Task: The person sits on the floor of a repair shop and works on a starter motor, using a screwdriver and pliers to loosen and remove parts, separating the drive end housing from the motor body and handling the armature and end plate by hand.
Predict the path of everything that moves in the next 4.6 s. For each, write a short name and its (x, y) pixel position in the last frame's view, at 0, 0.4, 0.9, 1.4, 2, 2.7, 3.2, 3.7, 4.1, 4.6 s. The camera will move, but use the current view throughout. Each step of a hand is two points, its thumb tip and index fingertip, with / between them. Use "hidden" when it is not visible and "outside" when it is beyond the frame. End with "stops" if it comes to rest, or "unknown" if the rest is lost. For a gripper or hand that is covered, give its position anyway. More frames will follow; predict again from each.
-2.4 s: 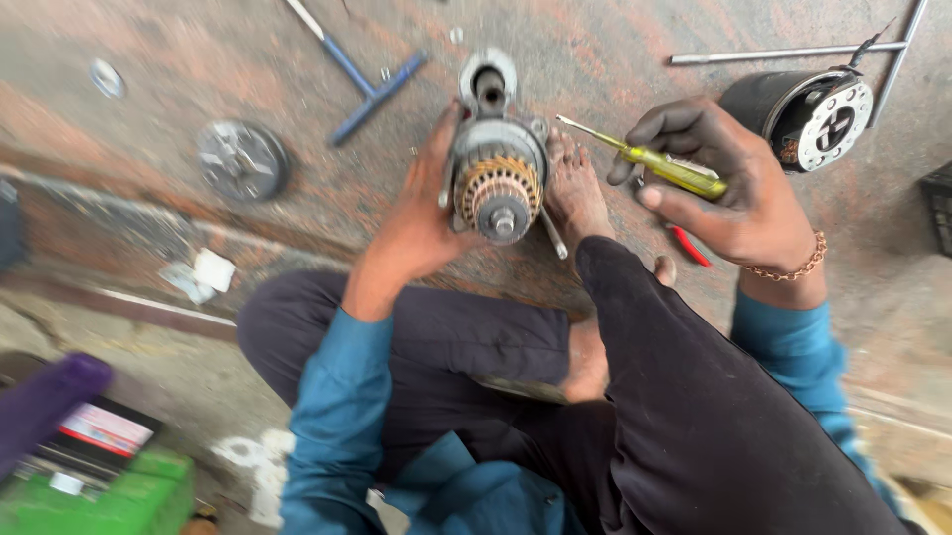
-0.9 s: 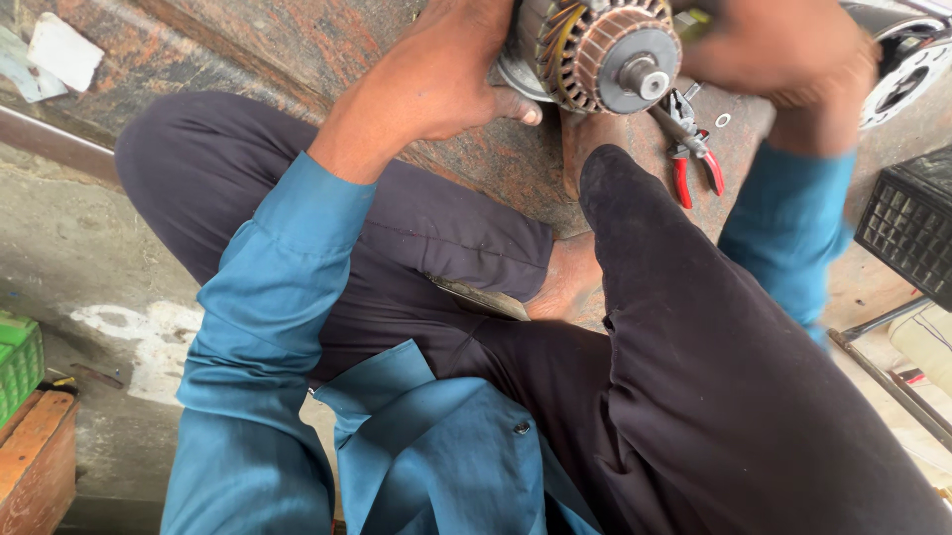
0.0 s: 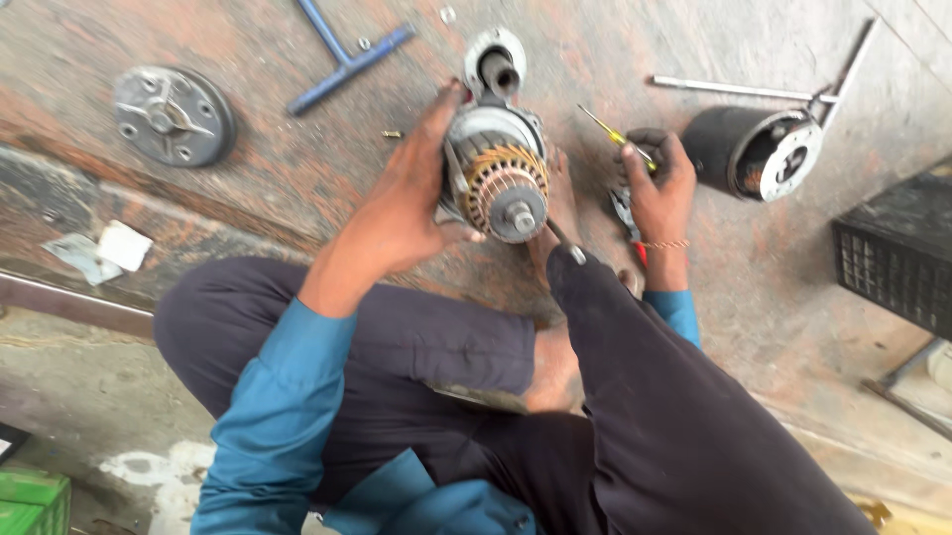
armature with drive end housing: (497, 163) (492, 163) (490, 154) (466, 152) (476, 157) (466, 164) (467, 174) (464, 161) stops
left hand: (478, 240)/(454, 88) (456, 222)/(453, 70) (435, 213)/(435, 80) (447, 247)/(424, 91) (473, 295)/(341, 161) (426, 281)/(393, 145) (422, 281)/(397, 192) (426, 264)/(402, 187) (427, 273)/(404, 185) (426, 270)/(396, 179)
right hand: (627, 147)/(633, 139) (623, 163)/(631, 148) (629, 165)/(663, 138) (499, 254)/(495, 118) (527, 227)/(425, 152) (519, 215)/(530, 168) (532, 216)/(474, 195) (478, 244)/(545, 171) (495, 222)/(501, 184) (502, 231)/(502, 164)

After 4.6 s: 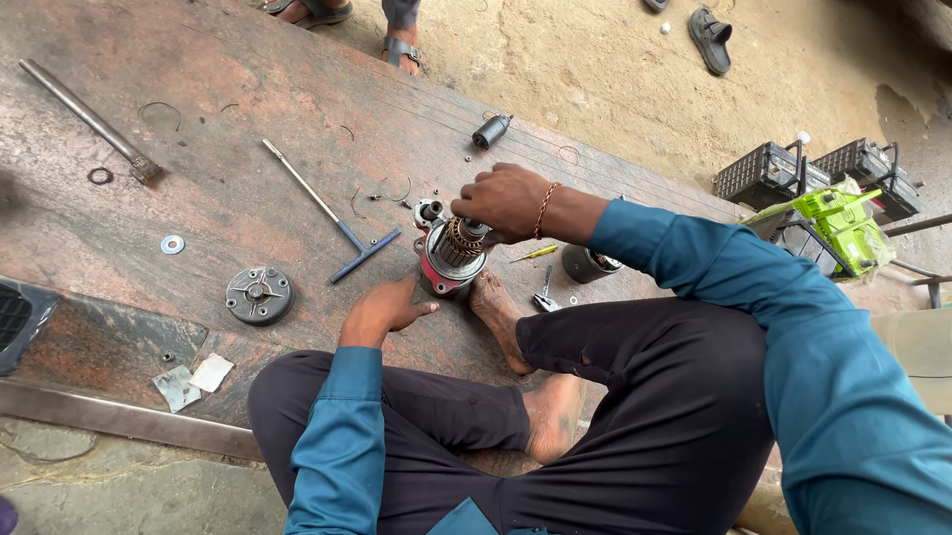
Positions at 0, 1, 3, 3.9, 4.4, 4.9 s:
armature with drive end housing: (452, 253) (454, 250) (451, 250) (465, 224) stops
left hand: (442, 306)/(415, 269) (444, 306)/(419, 266) (444, 300)/(429, 299) (438, 277)/(416, 276) (428, 187)/(421, 190) (421, 190)/(416, 189)
right hand: (479, 243)/(471, 213) (460, 233)/(480, 205) (478, 239)/(467, 209) (481, 293)/(467, 258) (468, 278)/(454, 258) (465, 283)/(457, 272)

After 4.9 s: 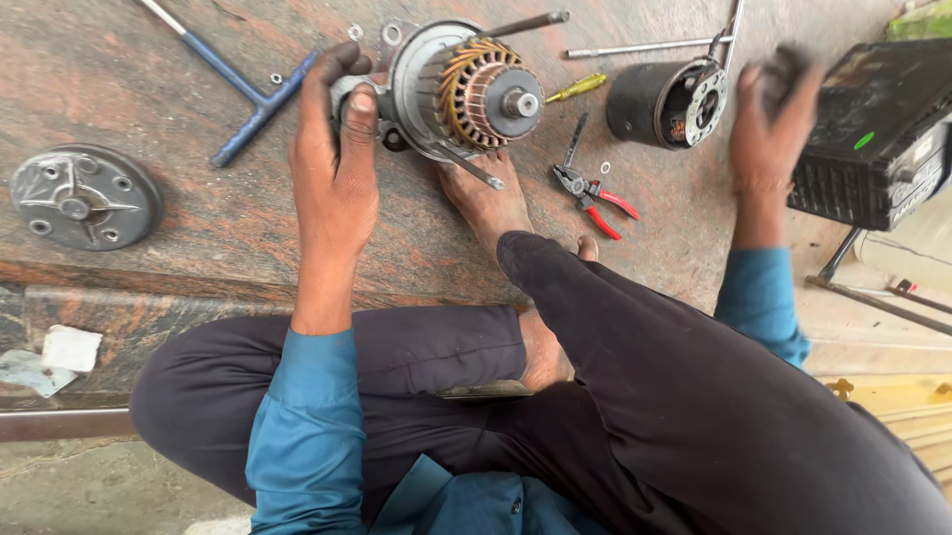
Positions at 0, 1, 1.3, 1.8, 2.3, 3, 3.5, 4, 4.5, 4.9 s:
armature with drive end housing: (454, 92) (448, 92) (456, 94) (458, 97) (459, 86) (361, 68) stops
black motor body with brush plate: (665, 104) (668, 102) (667, 103) (667, 101) (669, 151) (626, 98) (606, 72) (690, 139) (663, 88) (647, 88)
left hand: (366, 100)/(353, 54) (390, 103)/(358, 62) (392, 103)/(358, 61) (394, 101)/(363, 63) (397, 93)/(360, 54) (566, 217)/outside (583, 188)/outside (620, 256)/(519, 4) (593, 231)/(485, 1) (571, 237)/(474, 4)
right hand: (451, 172)/(438, 150) (648, 139)/(735, 70) (671, 135)/(727, 71) (639, 141)/(732, 58) (621, 160)/(695, 84) (597, 227)/outside (587, 220)/outside (614, 256)/outside (620, 222)/outside (632, 195)/outside

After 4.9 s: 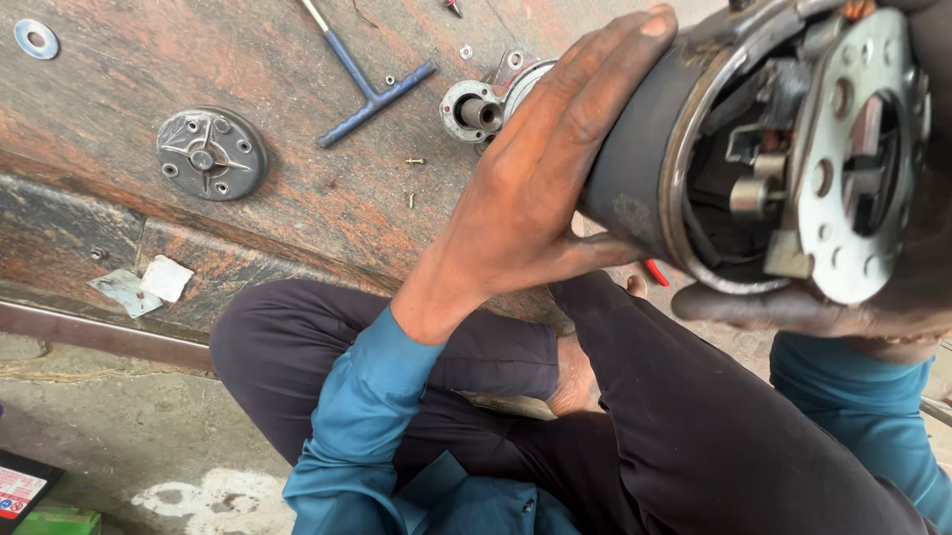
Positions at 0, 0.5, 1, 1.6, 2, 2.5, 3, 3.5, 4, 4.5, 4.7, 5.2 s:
black motor body with brush plate: (744, 149) (747, 151) (744, 157) (718, 178) (710, 137) (652, 136) (632, 129) (616, 128) (631, 135) (649, 130) (647, 130) (636, 129)
left hand: (651, 266)/(632, 61) (632, 250)/(613, 76) (644, 245)/(616, 77) (657, 218)/(624, 76) (659, 209)/(599, 54) (620, 194)/(553, 71) (602, 191)/(542, 77) (575, 219)/(527, 64) (546, 183)/(634, 151) (564, 134)/(648, 128) (549, 153)/(629, 129) (586, 132)/(638, 131)
right hand: (727, 234)/(789, 4) (731, 216)/(770, 28) (743, 190)/(763, 41) (794, 192)/(787, 77) (693, 215)/(775, 20) (631, 237)/(700, 52) (614, 235)/(749, 72) (608, 236)/(711, 82) (651, 203)/(663, 151) (668, 195)/(677, 138) (655, 188)/(666, 138) (670, 171)/(672, 148)

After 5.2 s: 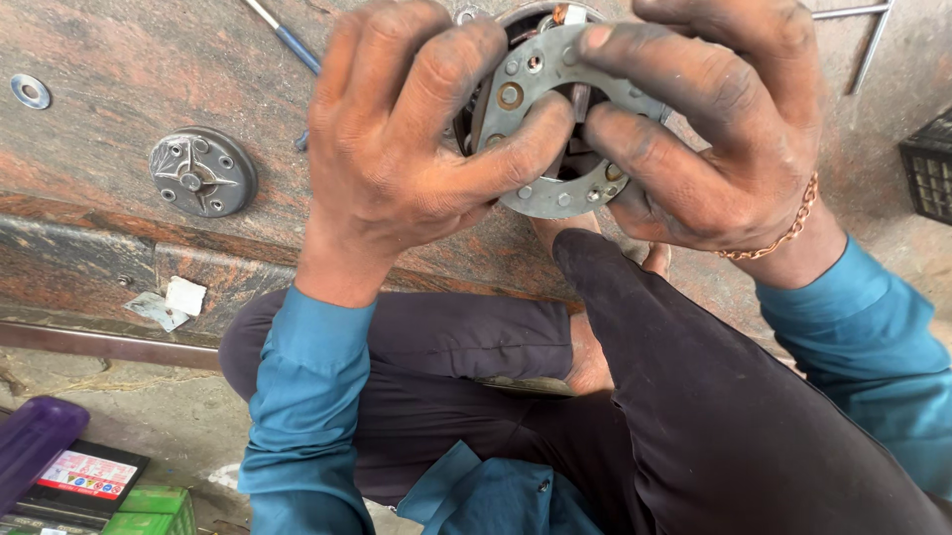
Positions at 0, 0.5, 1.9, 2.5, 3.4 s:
black motor body with brush plate: (565, 107) (564, 111) (571, 126) (561, 140) (568, 145)
left hand: (508, 119)/(554, 115) (475, 109)/(534, 122) (491, 180)/(543, 164) (506, 170)/(550, 155) (482, 163)/(538, 150)
right hand: (622, 146)/(614, 121) (630, 159)/(621, 128) (604, 155)/(575, 35) (649, 128)/(580, 62) (609, 168)/(569, 82)

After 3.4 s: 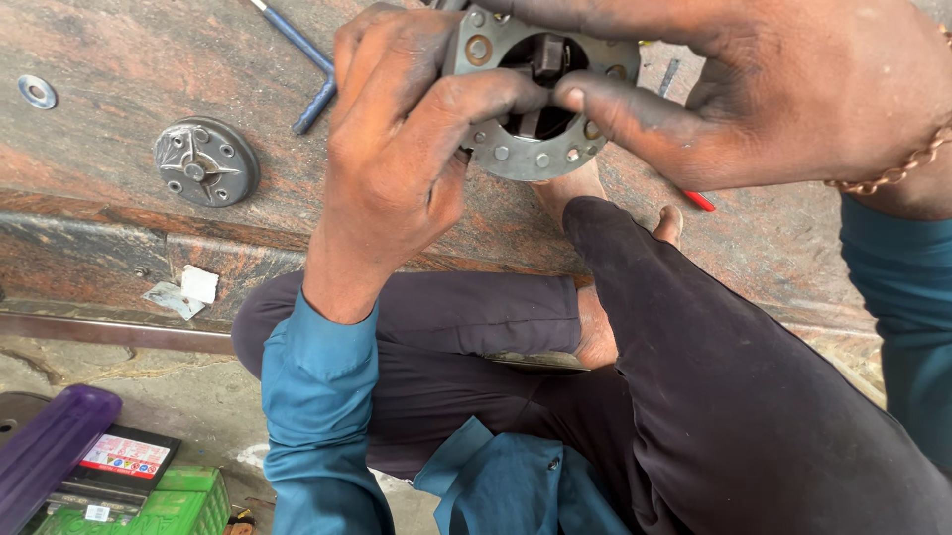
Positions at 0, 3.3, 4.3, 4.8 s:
yellow-handled screwdriver: hidden hidden (511, 90) (505, 71)
black motor body with brush plate: (543, 86) (447, 69) (498, 65) (497, 28)
left hand: (460, 115)/(509, 90) (533, 142)/(510, 39) (500, 80)/outside (526, 14)/outside
right hand: (590, 109)/(537, 14) (663, 50)/(659, 45) (557, 63)/(569, 86) (561, 98)/(548, 60)

